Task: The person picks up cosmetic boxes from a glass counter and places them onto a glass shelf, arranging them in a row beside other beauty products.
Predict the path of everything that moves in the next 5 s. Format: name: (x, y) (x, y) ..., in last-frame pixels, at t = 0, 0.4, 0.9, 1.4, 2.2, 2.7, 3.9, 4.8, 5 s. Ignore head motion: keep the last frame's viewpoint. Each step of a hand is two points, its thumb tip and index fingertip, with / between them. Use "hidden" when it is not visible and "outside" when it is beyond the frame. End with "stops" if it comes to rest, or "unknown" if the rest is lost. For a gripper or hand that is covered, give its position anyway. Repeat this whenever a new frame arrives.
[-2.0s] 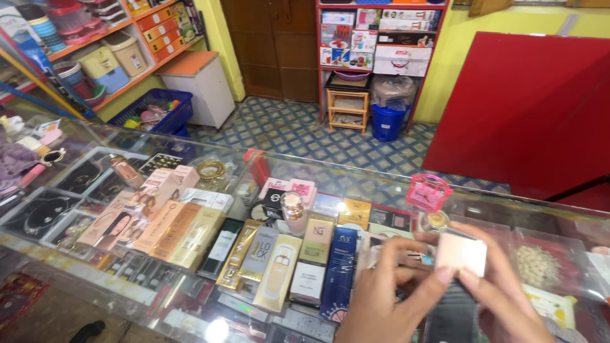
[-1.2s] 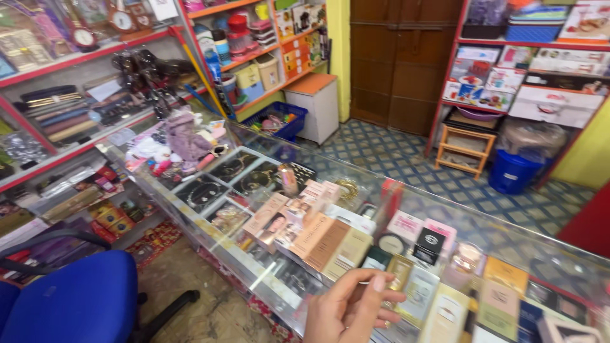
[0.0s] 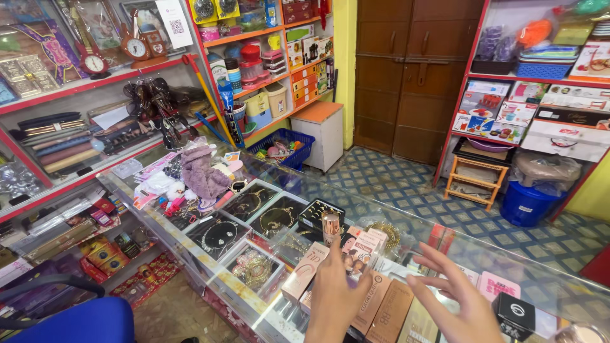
pink MARS foundation box: (357, 259) (365, 273) (256, 258) hidden hidden hidden hidden hidden hidden
left hand: (368, 272)/(334, 236) (373, 294)/(334, 241) (283, 301)/(173, 224) unknown
right hand: (411, 284)/(425, 246) (384, 277)/(418, 253) (279, 255)/(278, 219) unknown

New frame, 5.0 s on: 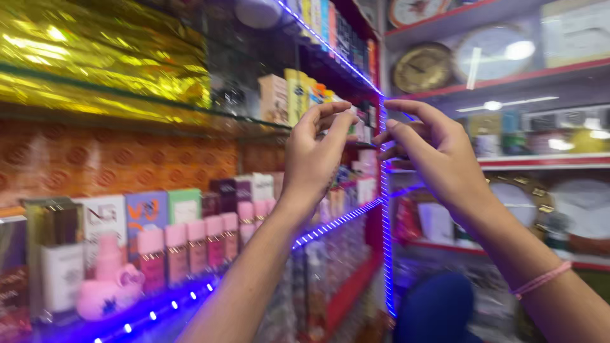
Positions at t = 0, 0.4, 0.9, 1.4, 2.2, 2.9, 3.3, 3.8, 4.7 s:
left hand: (346, 114)/(348, 106) (547, 263)/(557, 246) unknown
right hand: (394, 122)/(384, 104) outside/(595, 240) unknown

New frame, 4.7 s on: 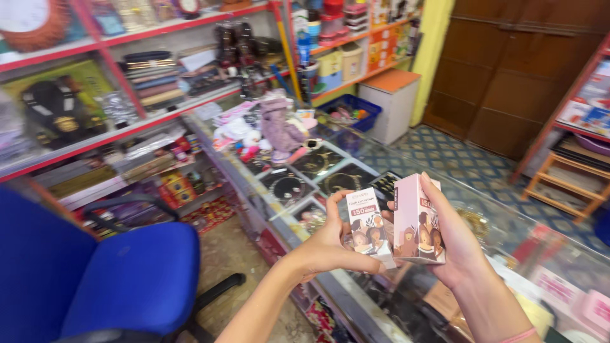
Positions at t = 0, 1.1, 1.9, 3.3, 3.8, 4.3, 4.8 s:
pink MARS foundation box: (418, 219) outside hidden hidden hidden hidden hidden
right hand: (428, 180)/(402, 192) outside unknown

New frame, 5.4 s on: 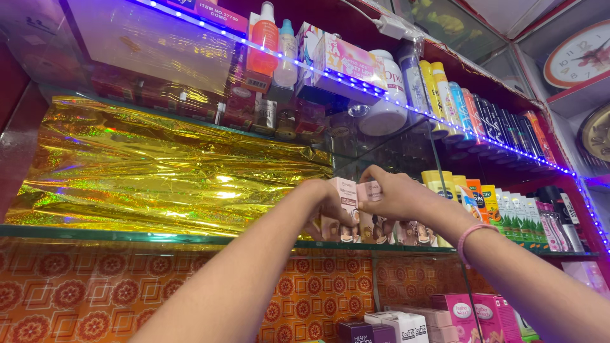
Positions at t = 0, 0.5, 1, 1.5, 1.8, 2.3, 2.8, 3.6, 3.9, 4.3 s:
pink MARS foundation box: (414, 227) (414, 227) (414, 227) (406, 213) (406, 211) (385, 213) (385, 216) hidden hidden hidden
pink MARS foundation box: (341, 210) (338, 212) (335, 213) (333, 214) (333, 214) (329, 213) (329, 217) (366, 285) stops
pink MARS foundation box: (374, 212) (371, 207) (364, 208) (363, 206) (363, 206) (355, 203) (360, 208) (362, 219) stops
left hand: (351, 225)/(346, 221) (361, 196)/(365, 217) (344, 161)/(356, 205) (346, 145)/(320, 174) (353, 142)/(310, 157) (375, 185)/(315, 172) (378, 169)/(322, 171) (511, 170)/(481, 153) unknown
right hand: (362, 206)/(367, 186) (362, 194)/(371, 173) (363, 174)/(381, 165) (391, 207)/(406, 175) (397, 202)/(404, 176) (368, 167)/(368, 168) (374, 174)/(389, 162) outside/(602, 161) unknown

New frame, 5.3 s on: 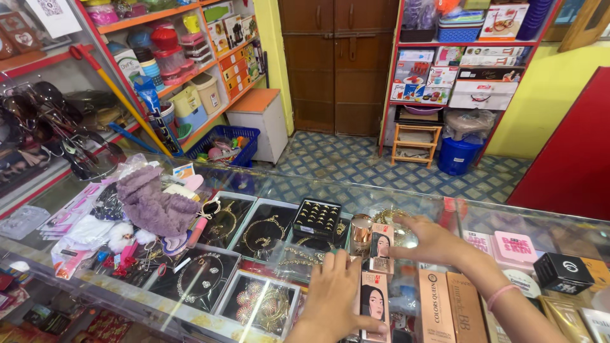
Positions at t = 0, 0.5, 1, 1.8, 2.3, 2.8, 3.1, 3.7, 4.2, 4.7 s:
peach RED box with woman's portrait: (375, 306) (375, 308) (374, 302) outside hidden hidden hidden hidden hidden hidden
peach RED box with woman's portrait: (382, 248) (382, 242) (377, 236) (350, 238) hidden hidden hidden hidden hidden hidden
left hand: (385, 333)/(355, 265) outside/(361, 271) (384, 342)/(357, 270) outside/(195, 302) unknown
right hand: (388, 253)/(396, 217) (376, 265)/(395, 219) (367, 249)/(390, 211) (356, 239)/(346, 196) unknown

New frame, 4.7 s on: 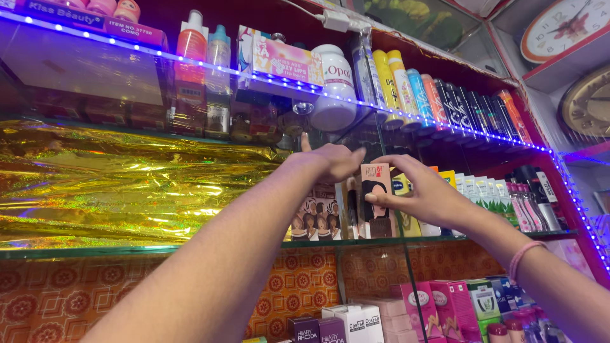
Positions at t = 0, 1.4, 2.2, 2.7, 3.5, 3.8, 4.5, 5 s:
pink MARS foundation box: hidden (320, 213) (308, 210) (305, 208) (324, 202) stops
pink MARS foundation box: hidden (274, 219) (245, 208) (252, 218) (295, 216) (295, 214) (287, 219) (287, 218)
pink MARS foundation box: (305, 217) (301, 211) (281, 213) (286, 211) (314, 210) stops
peach RED box with woman's portrait: (377, 200) (355, 212) (356, 203) (356, 203) hidden hidden hidden hidden
left hand: (362, 149)/(353, 168) (316, 186)/(258, 167) (260, 205)/(258, 215) (265, 210)/(266, 221) (309, 195)/(313, 212) (309, 193)/(314, 213) (305, 176)/(312, 204) (299, 176)/(321, 215)
right hand: (371, 200)/(375, 163) (344, 205)/(356, 182) (298, 208)/(319, 171) (296, 209)/(317, 170) (314, 205)/(333, 168) (315, 206)/(335, 167) (316, 204)/(338, 168) (310, 207)/(336, 166)

